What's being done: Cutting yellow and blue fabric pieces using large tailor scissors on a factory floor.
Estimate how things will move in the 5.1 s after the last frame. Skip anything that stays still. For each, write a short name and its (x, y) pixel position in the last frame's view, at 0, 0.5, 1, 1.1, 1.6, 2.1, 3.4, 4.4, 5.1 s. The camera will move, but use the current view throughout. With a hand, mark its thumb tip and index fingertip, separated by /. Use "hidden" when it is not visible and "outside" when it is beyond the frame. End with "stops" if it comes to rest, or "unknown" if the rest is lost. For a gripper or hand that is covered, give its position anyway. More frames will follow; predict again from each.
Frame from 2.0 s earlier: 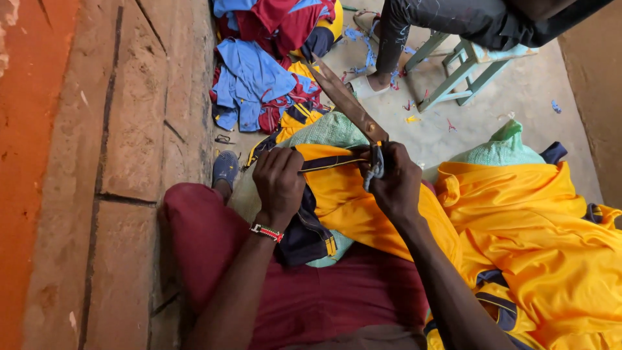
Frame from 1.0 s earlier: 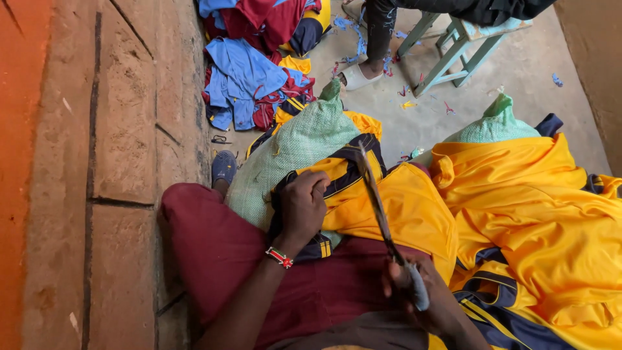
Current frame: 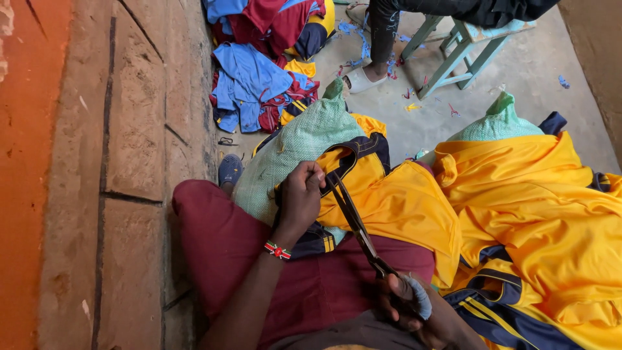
large tailor scissors: (367, 245) (367, 243) (426, 192) (428, 188) (529, 186) (428, 165) (412, 195) (394, 190) (394, 191)
yellow and navy jersey: (384, 200) (388, 200) (379, 199) (377, 195) (379, 201) (370, 204) (368, 162) stops
left hand: (318, 174)/(322, 179) (310, 168)/(314, 175) (378, 145)/(364, 132) (365, 142)/(362, 142) (287, 185)/(283, 178) (367, 159)/(369, 143) (336, 175)/(341, 166) (334, 182)/(347, 179) (214, 130)/(210, 127)
right hand: (387, 275)/(392, 294) (376, 275)/(386, 287) (428, 243)/(446, 230) (423, 232)/(444, 225) (498, 236)/(507, 229) (418, 209)/(437, 200) (391, 231)/(400, 230) (382, 234)/(385, 228) (382, 235)/(386, 228)

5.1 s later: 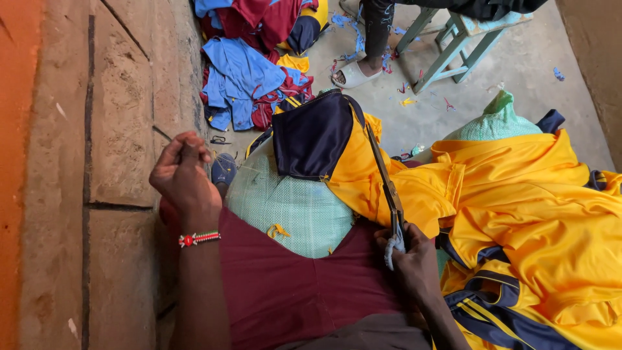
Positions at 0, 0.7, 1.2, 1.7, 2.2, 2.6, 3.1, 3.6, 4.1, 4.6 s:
large tailor scissors: (391, 196) (393, 232) (358, 248) (356, 247) (353, 246) (353, 247) (348, 245) (359, 252) (362, 246) (364, 240)
left hand: (203, 138)/(198, 135) (318, 177)/(321, 175) (309, 175)/(313, 178) (308, 173)/(313, 178) (306, 177)/(311, 178) (306, 173)/(310, 175) (306, 179)/(311, 179) (304, 178)/(310, 183) (245, 153)/(251, 157) (296, 156)/(287, 155)
right hand: (379, 241)/(383, 234) (376, 269)/(390, 279) (383, 278)/(384, 296) unknown

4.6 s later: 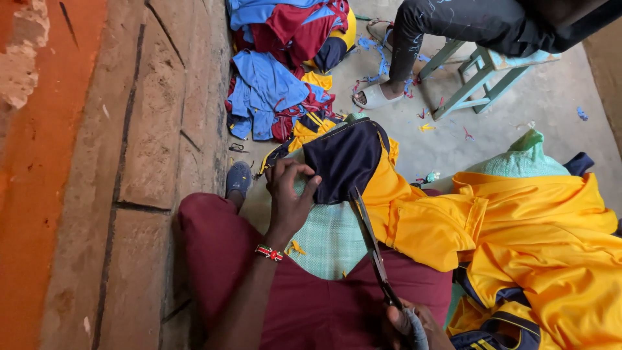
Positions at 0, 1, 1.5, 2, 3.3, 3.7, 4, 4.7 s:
large tailor scissors: (380, 268) (381, 265) (351, 230) (348, 230) (345, 233) (345, 236) (347, 260) (345, 272)
yellow and navy jersey: (385, 194) (399, 202) (385, 205) (382, 204) stops
left hand: (321, 178)/(311, 175) (331, 158)/(318, 182) (320, 191)/(314, 180) (315, 200)/(319, 187) (301, 200)/(313, 196) (301, 199)/(313, 197) (299, 198)/(303, 200) (300, 196)/(306, 199)
right hand: (387, 307)/(387, 319) (394, 313)/(389, 314) (357, 259)/(367, 282) (359, 259)/(358, 277) (357, 259)/(355, 278) (357, 261)/(355, 280) (368, 282)/(361, 304) (370, 297)/(365, 319)

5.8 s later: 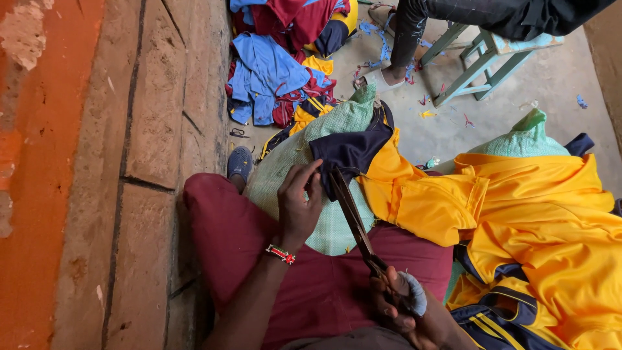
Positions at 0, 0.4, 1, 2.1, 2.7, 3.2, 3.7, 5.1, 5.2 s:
large tailor scissors: (364, 243) (363, 244) (367, 250) (385, 226) (362, 215) (362, 215) (366, 225) (385, 219) (386, 225)
left hand: (316, 175)/(320, 160) (318, 171)/(326, 169) (318, 169)/(322, 168) (263, 99)/(261, 110) (328, 179)/(337, 173) (333, 182)/(343, 170) (315, 172)/(326, 172) (327, 169)/(326, 178) (330, 168)/(329, 176)
right hand: (389, 268)/(384, 290) (389, 270)/(381, 291) (399, 277)/(391, 298) (393, 257)/(392, 275) (368, 237)/(375, 260) (370, 238)/(373, 258) (382, 249)/(377, 270) (368, 272)/(400, 265) (369, 276)/(400, 260)

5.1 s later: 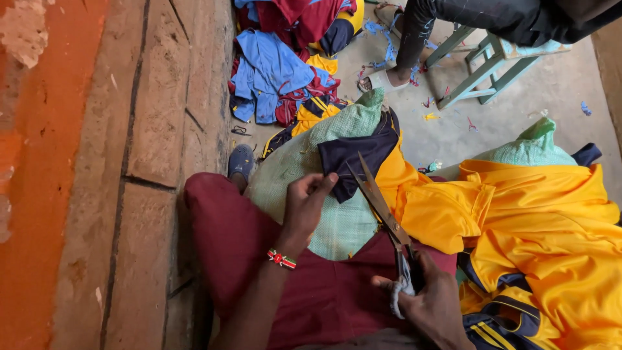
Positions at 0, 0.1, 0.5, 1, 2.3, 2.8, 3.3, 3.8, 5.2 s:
large tailor scissors: (391, 226) (391, 232) (392, 227) (392, 229) (389, 240) (383, 238) (385, 219) (392, 180) (382, 146)
yellow and navy jersey: (397, 188) (397, 188) (408, 192) (409, 190) (411, 190) (411, 192) (412, 192) (414, 193) (408, 199)
left hand: (333, 174)/(331, 182) (336, 173)/(335, 181) (351, 182)/(352, 184) (353, 182)/(355, 184) (351, 188)/(351, 170) (355, 200)/(338, 158) (354, 203)/(331, 155) (362, 211)/(330, 174) (337, 188)/(338, 184)
right hand: (373, 279)/(405, 272) (373, 284)/(404, 267) (372, 279)/(412, 271) (373, 278)/(411, 276) (372, 295)/(411, 294) (365, 292)/(399, 293) (365, 273)/(398, 272) (366, 232)/(384, 223) (356, 176)/(369, 185)

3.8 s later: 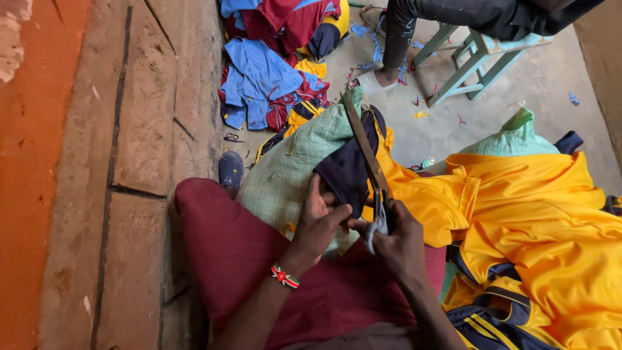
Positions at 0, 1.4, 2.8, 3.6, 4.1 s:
large tailor scissors: (375, 173) (366, 141) (360, 245) (357, 250) (350, 249)
left hand: (348, 205)/(316, 171) (323, 184)/(324, 180) (309, 182)/(318, 186) (307, 181)/(314, 187) (304, 180)/(307, 185)
right hand: (351, 225)/(369, 216) (342, 172)/(355, 180) (376, 273)/(381, 289) (375, 280)/(385, 301) (375, 276)/(382, 297)

